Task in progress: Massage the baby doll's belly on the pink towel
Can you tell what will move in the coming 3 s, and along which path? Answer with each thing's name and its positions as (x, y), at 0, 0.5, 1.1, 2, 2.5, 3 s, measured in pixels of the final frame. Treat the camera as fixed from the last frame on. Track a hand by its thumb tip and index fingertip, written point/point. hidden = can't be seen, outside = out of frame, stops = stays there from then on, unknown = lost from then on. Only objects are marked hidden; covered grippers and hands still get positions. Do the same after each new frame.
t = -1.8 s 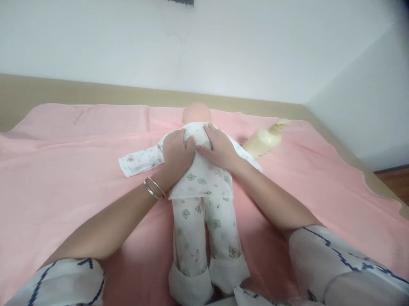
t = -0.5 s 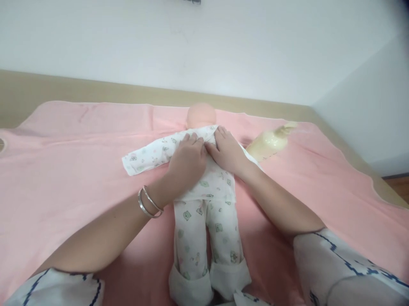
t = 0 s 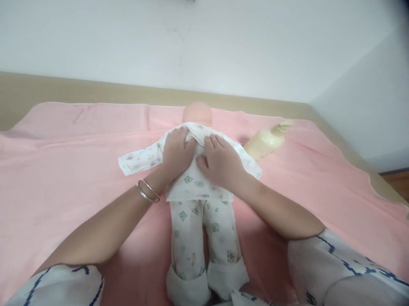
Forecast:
left hand: (190, 138)/(191, 132) (191, 139)/(191, 130) (197, 146)/(199, 135) (196, 146)/(193, 132) (190, 137)/(193, 140) (198, 148)/(198, 135)
right hand: (199, 156)/(205, 137) (202, 143)/(204, 128) (203, 143)/(206, 129) (205, 139)/(206, 130) (203, 154)/(207, 135) (204, 143)/(208, 129)

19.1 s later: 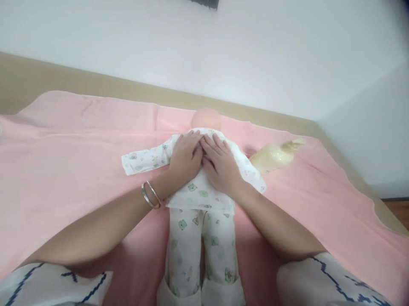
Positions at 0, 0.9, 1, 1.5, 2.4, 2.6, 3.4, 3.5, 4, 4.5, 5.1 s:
left hand: (198, 146)/(206, 136) (196, 147)/(199, 137) (197, 148)/(199, 137) (194, 147)/(199, 138) (194, 147)/(198, 137) (194, 146)/(198, 137) (195, 147)/(198, 135) (197, 148)/(194, 131) (197, 138)/(195, 143) (202, 152)/(205, 137) (204, 154)/(202, 141)
right hand: (206, 158)/(197, 141) (206, 152)/(205, 134) (207, 153)/(209, 135) (205, 157)/(195, 144) (206, 159)/(206, 142) (200, 164)/(194, 145) (205, 155)/(203, 136) (209, 148)/(213, 131) (208, 155)/(213, 140) (212, 154)/(215, 143) (215, 143)/(213, 141)

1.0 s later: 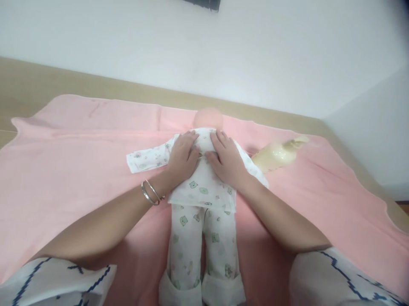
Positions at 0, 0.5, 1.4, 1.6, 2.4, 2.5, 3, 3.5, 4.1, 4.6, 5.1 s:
left hand: (198, 147)/(201, 137) (195, 146)/(201, 137) (195, 146)/(200, 137) (195, 146)/(200, 137) (196, 146)/(199, 135) (198, 147)/(195, 131) (199, 137)/(197, 142) (203, 151)/(206, 137) (205, 154)/(203, 141) (198, 144)/(198, 135) (201, 146)/(195, 135)
right hand: (208, 152)/(210, 135) (206, 156)/(197, 143) (206, 158)/(207, 141) (201, 163)/(195, 145) (206, 154)/(205, 136) (210, 147)/(214, 131) (209, 154)/(214, 140) (213, 154)/(216, 142) (216, 142)/(214, 141) (210, 153)/(212, 142) (212, 148)/(214, 135)

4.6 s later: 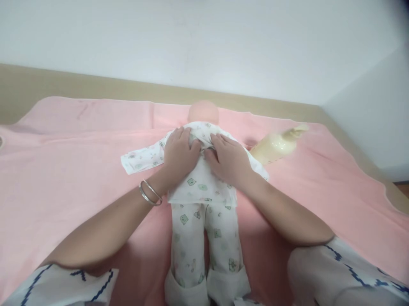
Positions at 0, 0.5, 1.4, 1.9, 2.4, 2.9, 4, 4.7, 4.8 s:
left hand: (194, 140)/(193, 131) (197, 142)/(191, 131) (197, 143)/(193, 130) (195, 145)/(198, 132) (199, 151)/(200, 133) (200, 151)/(200, 133) (205, 153)/(206, 139) (197, 140)/(194, 128) (197, 140)/(194, 128)
right hand: (207, 149)/(209, 138) (209, 144)/(210, 129) (207, 148)/(207, 135) (208, 151)/(210, 133) (210, 143)/(206, 142) (209, 143)/(210, 144) (213, 137)/(210, 140) (210, 143)/(211, 127) (211, 141)/(211, 126)

